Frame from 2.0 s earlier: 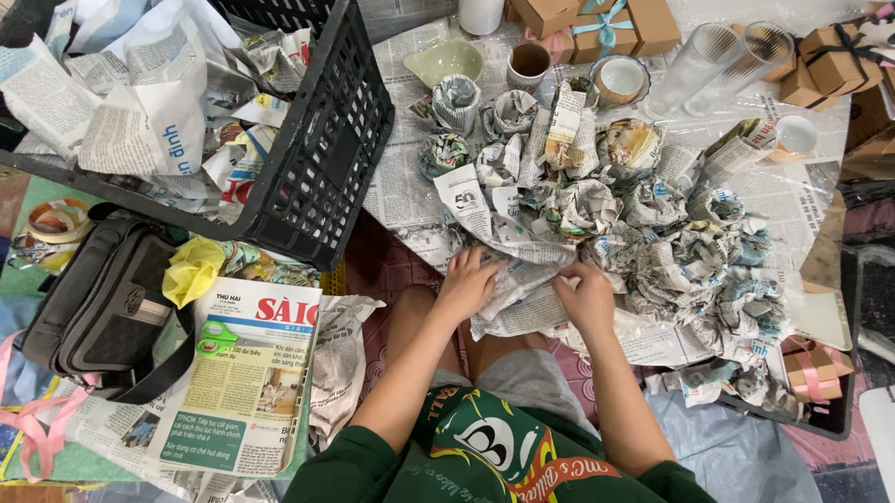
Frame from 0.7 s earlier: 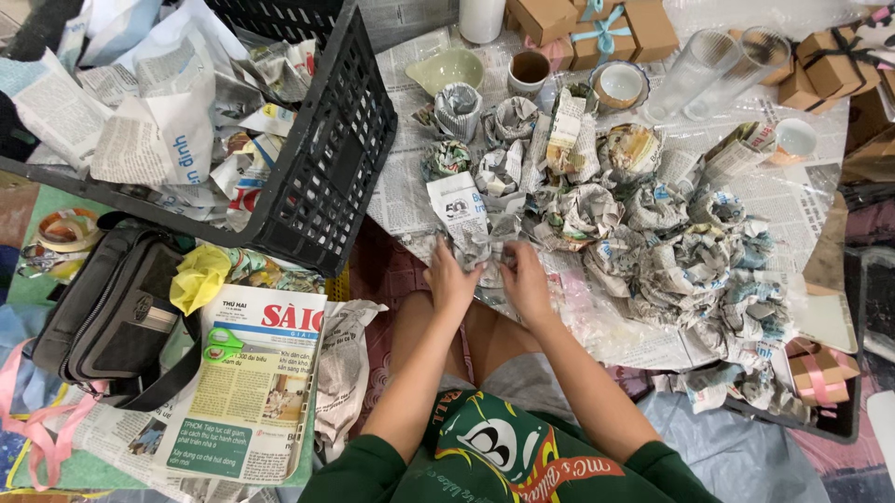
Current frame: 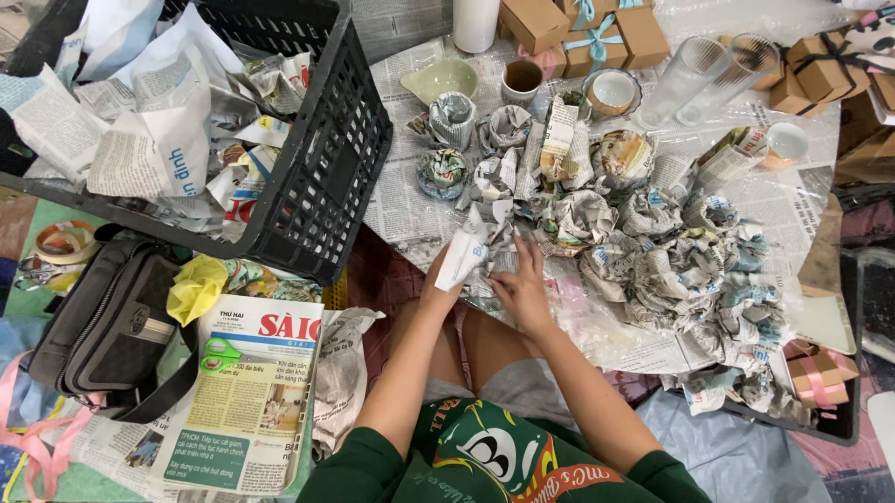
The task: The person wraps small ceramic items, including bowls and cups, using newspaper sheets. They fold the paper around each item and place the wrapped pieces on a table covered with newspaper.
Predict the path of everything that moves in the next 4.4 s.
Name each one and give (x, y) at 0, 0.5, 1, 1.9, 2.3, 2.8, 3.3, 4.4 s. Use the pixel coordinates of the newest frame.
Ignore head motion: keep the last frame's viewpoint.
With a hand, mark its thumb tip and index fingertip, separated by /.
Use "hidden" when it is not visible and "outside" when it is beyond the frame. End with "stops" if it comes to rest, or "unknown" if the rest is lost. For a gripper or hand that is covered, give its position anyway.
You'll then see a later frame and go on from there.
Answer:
newspaper-wrapped saucer: (481, 257) (483, 260) (491, 242) (484, 254) (489, 261) (499, 262) (494, 260) (493, 256)
left hand: (470, 263)/(466, 240) (471, 268)/(472, 251) (489, 279)/(487, 269) (487, 278)/(473, 264) (484, 272)/(469, 220) (479, 272)/(490, 239) (488, 271)/(488, 255) (489, 272)/(492, 263)
right hand: (492, 283)/(494, 276) (491, 277)/(500, 241) (494, 244)/(511, 222) (499, 276)/(494, 261) (497, 281)/(495, 265) (500, 271)/(542, 246) (496, 277)/(514, 250) (501, 277)/(500, 258)

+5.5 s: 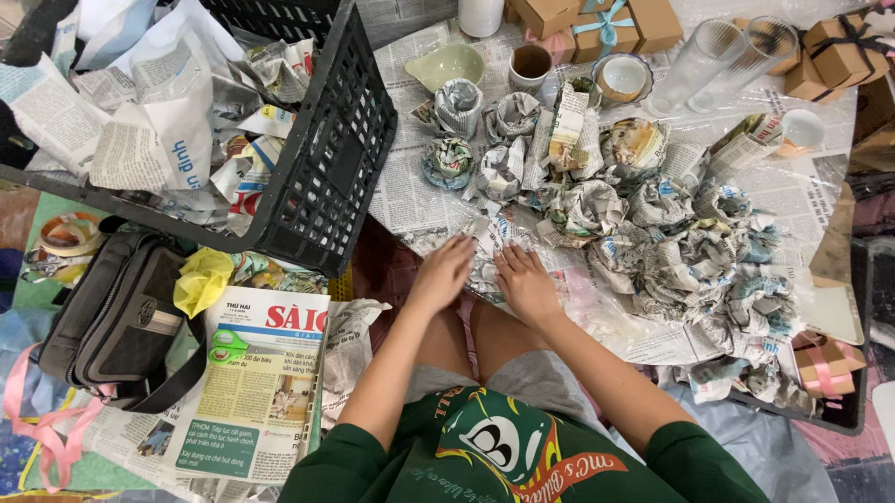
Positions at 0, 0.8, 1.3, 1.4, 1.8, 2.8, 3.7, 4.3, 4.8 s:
newspaper-wrapped saucer: (485, 251) (490, 250) (488, 247) (489, 247) (488, 250) (401, 227) (404, 208) (419, 204) (416, 198)
cup wrapped in colorful newspaper: (447, 161) (447, 161) (447, 161) (447, 161) (447, 161) (433, 160) (429, 165) (431, 187) (426, 187)
left hand: (472, 261)/(472, 237) (478, 261)/(482, 236) (483, 260)/(482, 228) (483, 260)/(483, 231) (492, 274)/(486, 243) (404, 238)/(385, 217) (412, 220)/(390, 199) (414, 194)/(392, 175) (410, 201)/(386, 185)
right hand: (498, 277)/(498, 255) (497, 273)/(496, 249) (501, 275)/(493, 244) (501, 274)/(494, 245) (501, 272)/(501, 249) (426, 192)/(434, 140) (436, 197)/(421, 164) (435, 216)/(417, 172) (436, 229)/(419, 171)

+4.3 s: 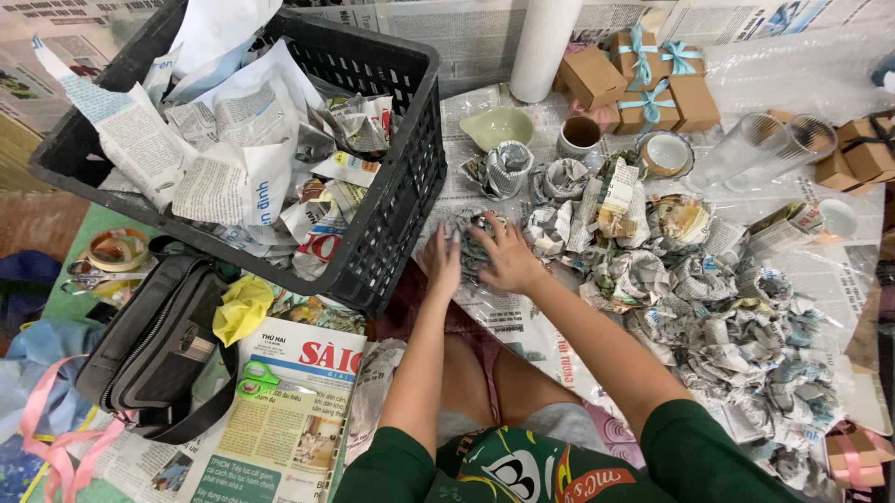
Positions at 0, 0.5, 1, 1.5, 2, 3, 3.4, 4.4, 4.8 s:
newspaper-wrapped saucer: (464, 251) (465, 247) (468, 230) (467, 223) (468, 221) (479, 216) stops
cup wrapped in colorful newspaper: (478, 238) (473, 236) (474, 217) (472, 210) (472, 209) (483, 204) stops
white ceramic cup with brown interior: (579, 137) (579, 137) (579, 137) (579, 137) (579, 137) (575, 131) (602, 87) (577, 278) (580, 274)
left hand: (460, 242)/(440, 221) (456, 248)/(434, 230) (464, 243)/(441, 214) (460, 248)/(443, 221) (472, 235)/(444, 212) (501, 253)/(482, 227) (503, 253)/(483, 228) (478, 247)/(448, 227) (480, 242)/(445, 205)
right hand: (485, 268)/(473, 224) (483, 280)/(475, 223) (484, 249)/(476, 195) (479, 237)/(479, 193) (477, 244)/(481, 185) (588, 133)/(589, 135) (600, 108)/(604, 104) (586, 307)/(579, 300) (577, 300)/(571, 291)

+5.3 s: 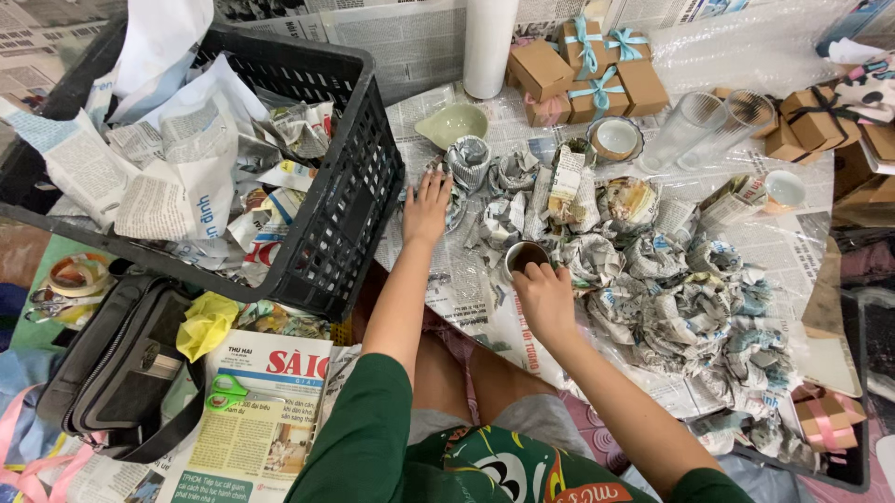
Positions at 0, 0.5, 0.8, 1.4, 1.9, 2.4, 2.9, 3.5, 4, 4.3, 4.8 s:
cup wrapped in colorful newspaper: (439, 196) (435, 197) (423, 202) hidden hidden (430, 198) stops
creased newspaper sheet: (306, 129) (306, 129) (306, 129) (306, 129) (263, 70) (277, 183) (431, 269) (466, 280) (483, 284) (397, 273) (183, 148)
left hand: (442, 206)/(448, 176) (447, 224)/(447, 184) (449, 232)/(440, 192) (205, 212)/(207, 191) (199, 201)/(202, 191) (250, 233)/(212, 210) (345, 281)/(340, 282) (384, 289)/(376, 268) (433, 319)/(397, 284) (381, 293)/(345, 265) (184, 218)/(214, 191)
right hand: (522, 287)/(518, 282) (510, 284)/(511, 271) (490, 289)/(497, 259) (282, 188)/(263, 130) (275, 91)/(278, 83) (313, 229)/(302, 214) (500, 251)/(504, 239) (577, 302)/(569, 287) (553, 305)/(557, 294) (460, 298)/(471, 272) (262, 230)/(243, 212)

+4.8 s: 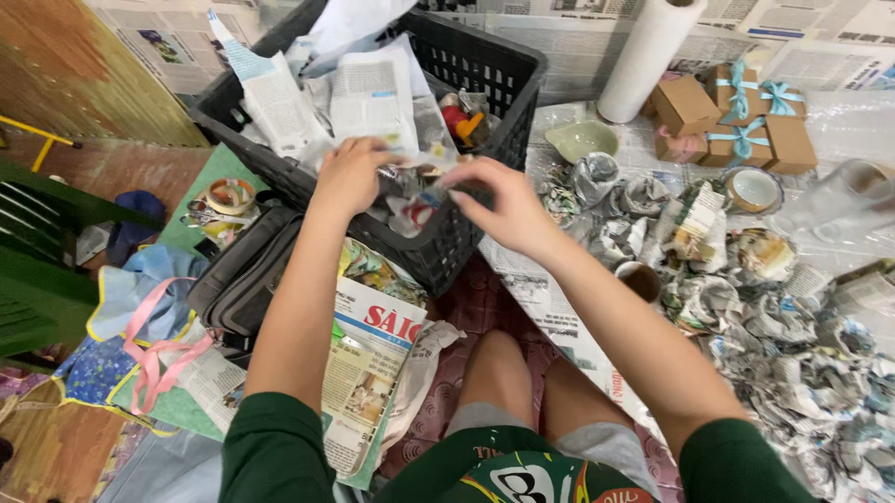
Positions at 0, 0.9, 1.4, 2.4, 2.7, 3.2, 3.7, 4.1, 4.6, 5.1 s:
creased newspaper sheet: (378, 112) (366, 96) stops
newspaper piece with red and blue lettering: (415, 212) (469, 80) (567, 269) (648, 339) (659, 288) (659, 286) (655, 294) (651, 291) (640, 291) (640, 291)
crumpled newspaper scrap: hidden hidden hidden hidden hidden hidden hidden hidden (429, 190) (440, 171)
newspaper sheet with blue headline: (354, 150) (364, 156) (393, 185) (393, 185) (393, 185) (393, 185) (393, 185) hidden hidden hidden
left hand: (369, 174)/(397, 156) (377, 138)/(324, 89) (555, 283)/(534, 236) (647, 320)/(655, 313) (630, 286)/(629, 264) (637, 296)/(649, 284) (645, 288)/(652, 282) (564, 254)/(569, 236) (404, 181)/(404, 172) (435, 184)/(421, 157)
right hand: (458, 202)/(448, 182) (503, 64)/(502, 60) (589, 291)/(590, 273) (658, 353)/(648, 332) (676, 298)/(687, 284) (672, 301)/(670, 288) (675, 304)/(672, 287) (646, 283)/(646, 262) (558, 250)/(554, 228) (545, 254)/(538, 238)

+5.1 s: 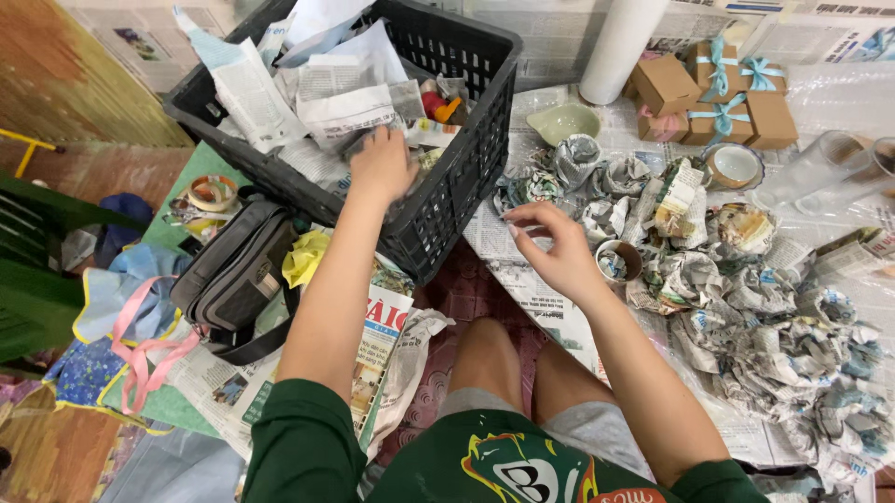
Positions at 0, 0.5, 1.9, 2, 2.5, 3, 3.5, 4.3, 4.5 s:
crumpled newspaper scrap: (414, 156) (387, 135) (622, 258) (616, 258) (618, 267) (618, 262) (615, 268) hidden hidden
newspaper sheet with blue headline: hidden (338, 135) (332, 164) (332, 164) (332, 164) (332, 164) (332, 164) (312, 122) (312, 116)
left hand: (409, 170)/(395, 143) (385, 133)/(376, 138) (614, 272)/(606, 251) (613, 265)/(604, 239) (607, 272)/(610, 259) (608, 263)/(609, 251) (461, 192)/(466, 176) (363, 163)/(341, 131) (362, 157)/(340, 131)
right hand: (514, 231)/(507, 215) (458, 191)/(451, 176) (635, 275)/(639, 266) (630, 277)/(632, 270) (639, 291)/(629, 266) (622, 296)/(616, 284) (611, 267)/(619, 256) (425, 189)/(415, 163) (432, 189)/(421, 177)

